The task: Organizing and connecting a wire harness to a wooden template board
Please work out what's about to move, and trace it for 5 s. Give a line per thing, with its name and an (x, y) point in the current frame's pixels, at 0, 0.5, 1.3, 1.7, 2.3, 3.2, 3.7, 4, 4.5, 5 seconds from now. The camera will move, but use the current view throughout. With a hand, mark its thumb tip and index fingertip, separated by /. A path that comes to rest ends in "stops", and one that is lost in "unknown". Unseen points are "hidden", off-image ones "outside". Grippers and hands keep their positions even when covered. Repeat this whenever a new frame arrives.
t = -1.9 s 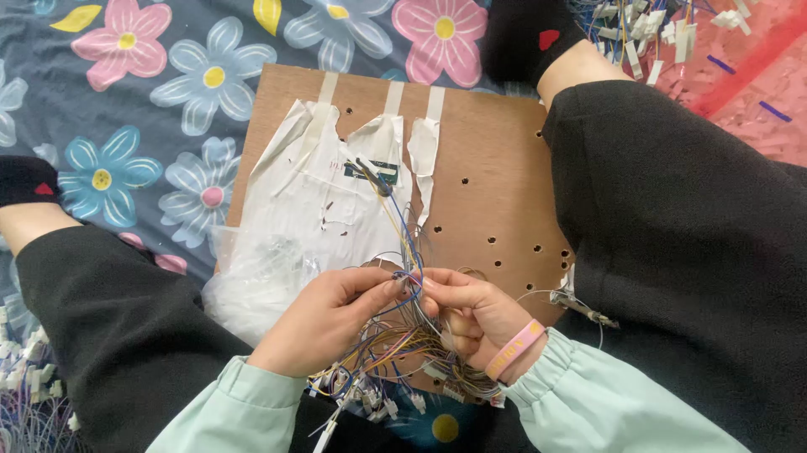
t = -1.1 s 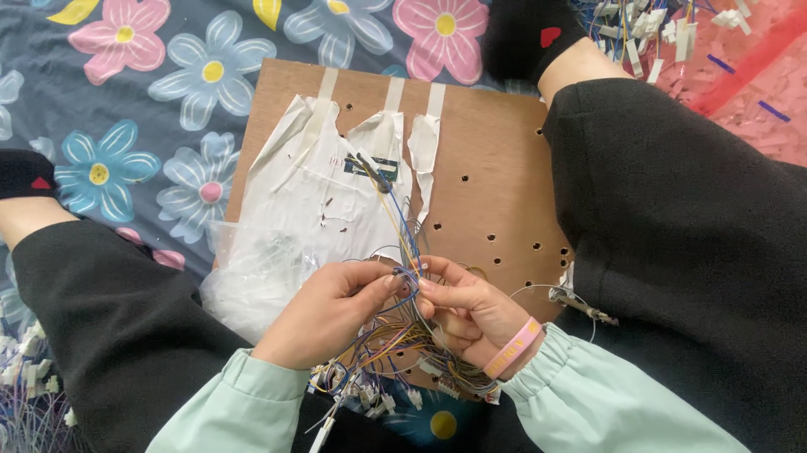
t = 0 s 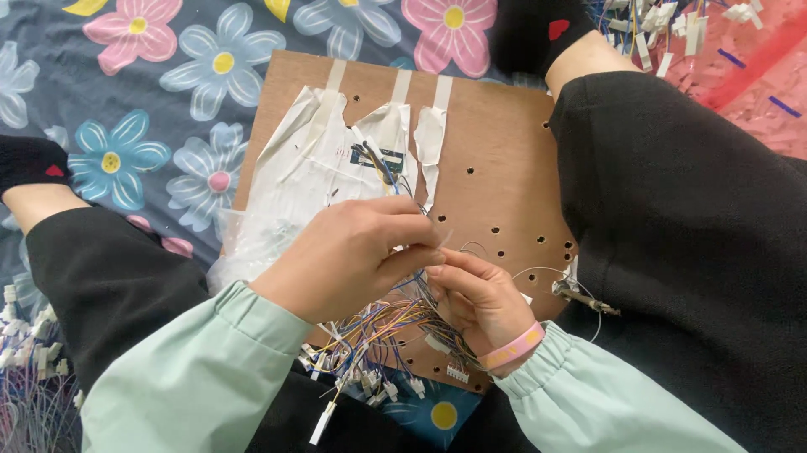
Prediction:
multicolored wire harness with white connectors: (411, 320) (430, 313) (425, 307) (432, 310) (429, 309) (431, 310) (431, 310) (431, 311) (444, 323) (446, 326)
left hand: (428, 259)/(422, 253) (427, 272)/(445, 253) (419, 263)/(425, 253) (429, 274)/(424, 272) (430, 267)/(430, 267) (424, 277)/(428, 270) (424, 271)/(423, 272) (427, 272)/(427, 272) (429, 279)/(430, 272) (435, 273)/(435, 260)

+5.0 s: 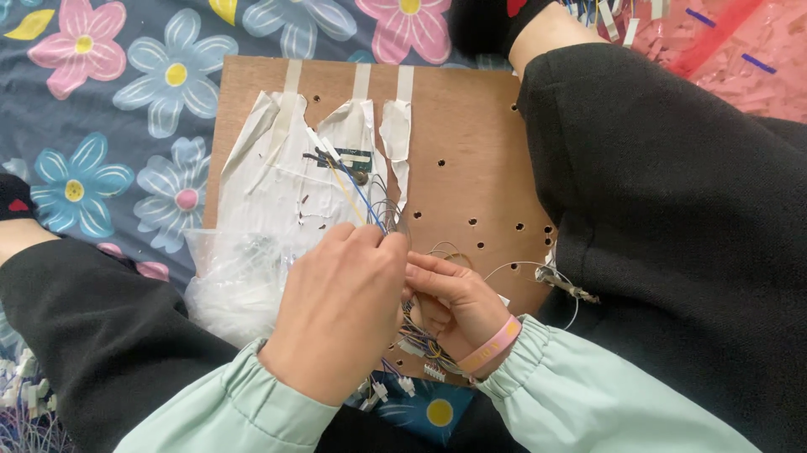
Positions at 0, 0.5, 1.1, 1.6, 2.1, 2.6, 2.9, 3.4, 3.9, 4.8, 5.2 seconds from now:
multicolored wire harness with white connectors: (411, 335) (409, 334) (415, 323) (416, 316) (395, 309) (380, 317) (390, 317) (395, 315) (405, 318) (396, 317) (405, 315)
white zip tie: (396, 254) (395, 251) hidden hidden hidden (392, 264) (396, 266) (405, 263) (407, 269) (399, 265) (403, 259)
left hand: (393, 283)/(391, 270) (389, 263)/(384, 240) (401, 254)/(386, 259) (413, 244)/(403, 242) (435, 224)/(414, 217) (342, 297)/(347, 290) (358, 292)/(351, 267) (364, 303)/(365, 293) (397, 299)/(398, 278) (378, 288)/(390, 277) (387, 273)/(397, 266)

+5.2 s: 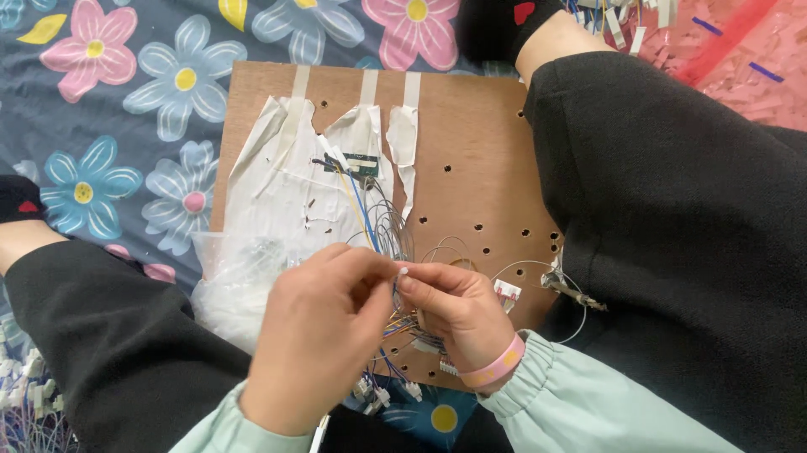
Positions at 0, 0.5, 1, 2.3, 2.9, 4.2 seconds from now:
multicolored wire harness with white connectors: (403, 330) (427, 328) (427, 329) (420, 332) (421, 327) (367, 335)
left hand: (385, 289)/(395, 281) (413, 262)/(406, 278) (414, 274)/(422, 263) (418, 267)/(414, 263) (420, 258)/(409, 260) (429, 225)/(422, 237)

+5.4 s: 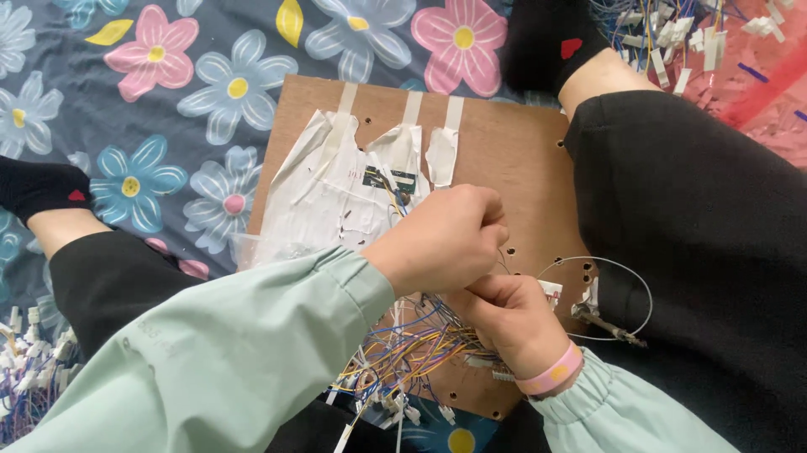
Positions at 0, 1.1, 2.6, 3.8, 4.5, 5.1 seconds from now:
multicolored wire harness with white connectors: (431, 335) (425, 332) (422, 337) (420, 345) (414, 351) (418, 345)
white zip tie: hidden (473, 242) (477, 240) (447, 253) (451, 259) (440, 252)
left hand: (494, 235)/(491, 241) (444, 261)/(442, 265) (448, 259)/(445, 263) (406, 315)/(400, 314) (406, 288)/(400, 283) (399, 318)/(392, 318)
right hand: (454, 297)/(443, 303) (449, 288)/(438, 286) (454, 294)/(442, 293) (443, 298)/(429, 283) (439, 300)/(423, 299) (432, 307)/(425, 295)

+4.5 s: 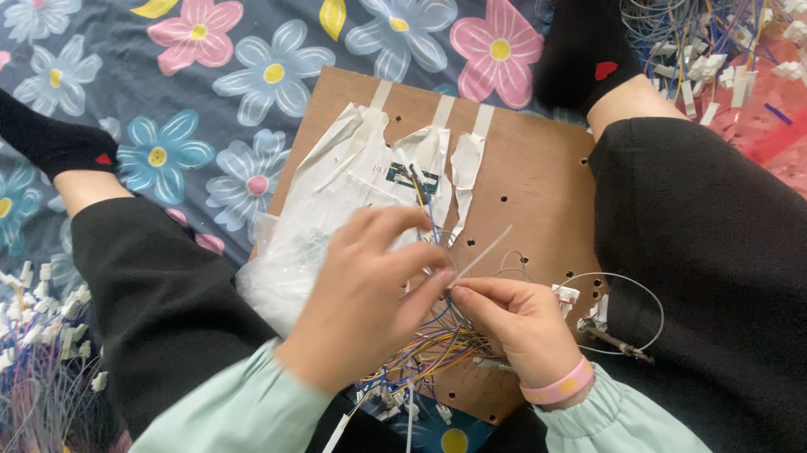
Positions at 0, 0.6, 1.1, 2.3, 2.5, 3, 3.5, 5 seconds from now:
multicolored wire harness with white connectors: (441, 342) (448, 336) (485, 336) (444, 344) (442, 344) (456, 343) (460, 337) (482, 327)
white zip tie: (479, 258) (473, 250) (497, 245) (489, 249) (491, 250) (495, 255) (500, 248) (528, 243)
left hand: (447, 278)/(440, 273) (435, 307)/(429, 306) (495, 274)/(498, 276) (380, 349)/(384, 341) (370, 357)/(374, 341) (379, 311)/(381, 316) (413, 202)/(413, 199) (413, 321)/(422, 298)
right hand: (464, 296)/(447, 295) (461, 302)/(454, 290) (476, 294)/(467, 284) (455, 291)/(447, 289) (461, 287)/(451, 287) (480, 286)/(467, 290) (481, 287)/(470, 292) (489, 277)/(483, 276)

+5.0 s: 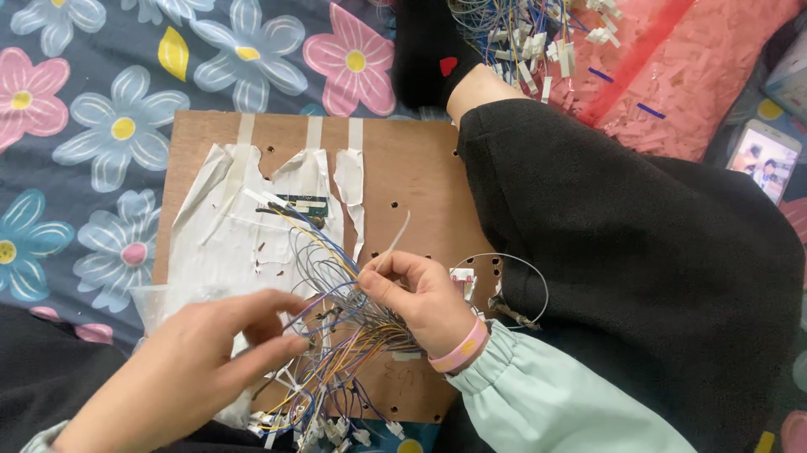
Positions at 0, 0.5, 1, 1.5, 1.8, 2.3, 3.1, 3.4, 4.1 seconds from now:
multicolored wire harness with white connectors: (368, 332) (358, 340) (360, 344) (362, 343) (363, 344) (378, 338) (388, 399) outside outside
white zip tie: (393, 243) (379, 254) (388, 255) (394, 256) (388, 265) hidden hidden hidden hidden
left hand: (296, 348)/(306, 322) (267, 225)/(260, 214) (295, 205)/(267, 206) (292, 211)/(299, 212) (294, 271)/(293, 241) outside/(256, 449) (395, 403)/(388, 360) (213, 424)/(269, 375) unknown
right hand: (364, 284)/(361, 284) (356, 299)/(353, 298) (351, 298)/(354, 306) (352, 294)/(351, 296) (357, 313)/(346, 301) (464, 214)/(449, 195) (406, 368)/(367, 280) (453, 272)/(403, 211) (468, 306)/(400, 245)

